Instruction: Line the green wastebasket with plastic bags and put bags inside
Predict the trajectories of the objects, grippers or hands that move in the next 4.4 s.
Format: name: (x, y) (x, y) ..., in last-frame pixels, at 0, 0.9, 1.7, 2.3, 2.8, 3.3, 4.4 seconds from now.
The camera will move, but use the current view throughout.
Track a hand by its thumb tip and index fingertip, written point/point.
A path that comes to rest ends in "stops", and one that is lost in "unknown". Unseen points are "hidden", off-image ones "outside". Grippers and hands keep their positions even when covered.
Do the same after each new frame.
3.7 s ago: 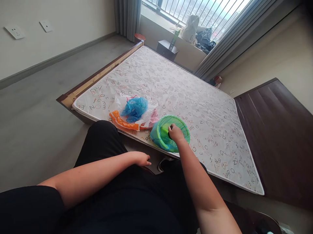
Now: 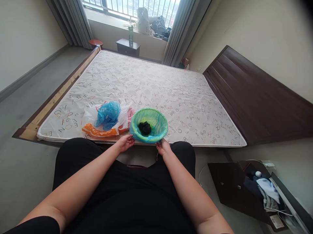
green plastic wastebasket: (149, 126) (147, 131) (146, 132) (146, 135) (145, 135) (142, 129) (147, 125)
blue plastic bag with red drawstring: (149, 130) (148, 133) (147, 135) (146, 137) (146, 135) (143, 131) (144, 131)
left hand: (133, 135)/(133, 135) (128, 129)/(130, 127) unknown
right hand: (160, 136)/(160, 136) (168, 133)/(170, 133) (160, 126)/(159, 127) (156, 128)/(157, 125) (158, 117)/(158, 116) (154, 115)/(153, 115) (163, 125)/(163, 124)

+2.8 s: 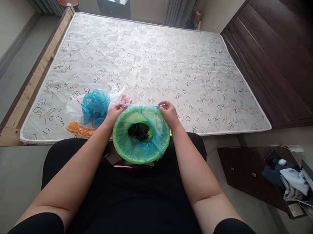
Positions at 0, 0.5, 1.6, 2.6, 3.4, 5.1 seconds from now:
green plastic wastebasket: (141, 135) (136, 128) (142, 128) stops
blue plastic bag with red drawstring: (144, 135) (138, 130) (140, 130) (135, 143) (135, 143) (129, 171)
left hand: (128, 106)/(126, 107) (124, 107)/(120, 100) (114, 116)/(115, 116) (98, 129)/(105, 132) (147, 154)/(141, 147) unknown
right hand: (158, 108)/(158, 106) (152, 105)/(151, 105) (166, 119)/(166, 116) (180, 133)/(179, 126) (144, 151)/(148, 141) unknown

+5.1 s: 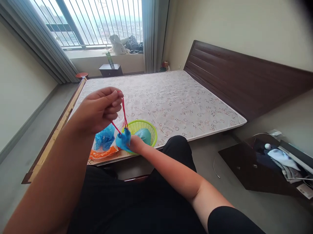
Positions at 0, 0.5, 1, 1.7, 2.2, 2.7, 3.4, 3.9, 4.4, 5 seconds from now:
blue plastic bag with red drawstring: (132, 138) (132, 136) (139, 138) (132, 137) (132, 142) (139, 148) (139, 147) (135, 142) (142, 147) (143, 142)
left hand: (121, 95)/(121, 98) (115, 102)/(117, 100) (100, 97)/(102, 101) (87, 109)/(86, 105) (112, 117)/(105, 105) (139, 132)/(135, 128) (144, 137)/(145, 137) (154, 138)/(155, 141) (143, 133)/(145, 138) (139, 131)/(141, 133)

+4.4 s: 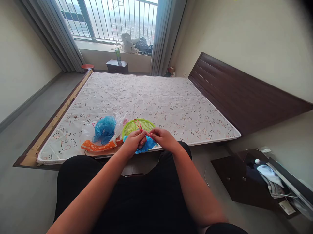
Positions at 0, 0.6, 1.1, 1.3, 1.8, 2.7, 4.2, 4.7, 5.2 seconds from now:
green plastic wastebasket: (138, 130) (138, 130) (138, 130) (138, 130) (138, 130) (138, 130) (143, 136) stops
blue plastic bag with red drawstring: (144, 144) (146, 140) (145, 146) (147, 145) (142, 143) (141, 140) (106, 98) (90, 117) (77, 133)
left hand: (148, 131)/(148, 136) (143, 129)/(144, 131) (151, 135)/(149, 143) (149, 136)/(147, 143) (149, 140)/(150, 146) (142, 142)/(144, 141) (67, 68)/(68, 66) unknown
right hand: (149, 133)/(149, 136) (144, 143)/(146, 147) (148, 135)/(147, 137) (148, 137)/(147, 136) (148, 130)/(144, 133) (153, 127)/(148, 128) (158, 139)/(156, 138) (155, 141)/(155, 141) (157, 140)/(157, 139)

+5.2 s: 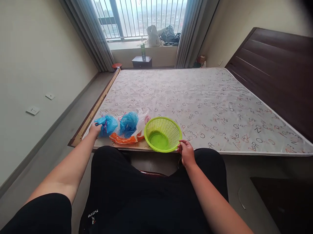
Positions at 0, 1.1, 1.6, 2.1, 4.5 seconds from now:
green plastic wastebasket: (162, 135) (166, 135) (165, 135) (163, 136) (169, 146)
pink cloth: (146, 120) hidden (146, 119) (137, 101) (163, 139)
right hand: (180, 142)/(180, 141) (177, 139)/(181, 138) (177, 140)/(181, 138) (175, 142)/(179, 141) (161, 131)/(159, 133)

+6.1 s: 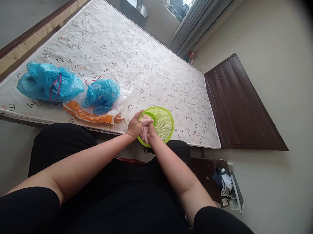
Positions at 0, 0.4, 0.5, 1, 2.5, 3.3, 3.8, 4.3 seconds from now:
pink cloth: hidden (151, 120) (152, 119) (148, 133) hidden (143, 111) (133, 111) (129, 119)
left hand: (143, 122)/(143, 112) (144, 122)/(146, 113) (144, 121)/(146, 113) (141, 118)/(143, 107) (147, 117)/(146, 108) (146, 119)/(145, 114) (135, 109)/(134, 104) (133, 115)/(129, 111)

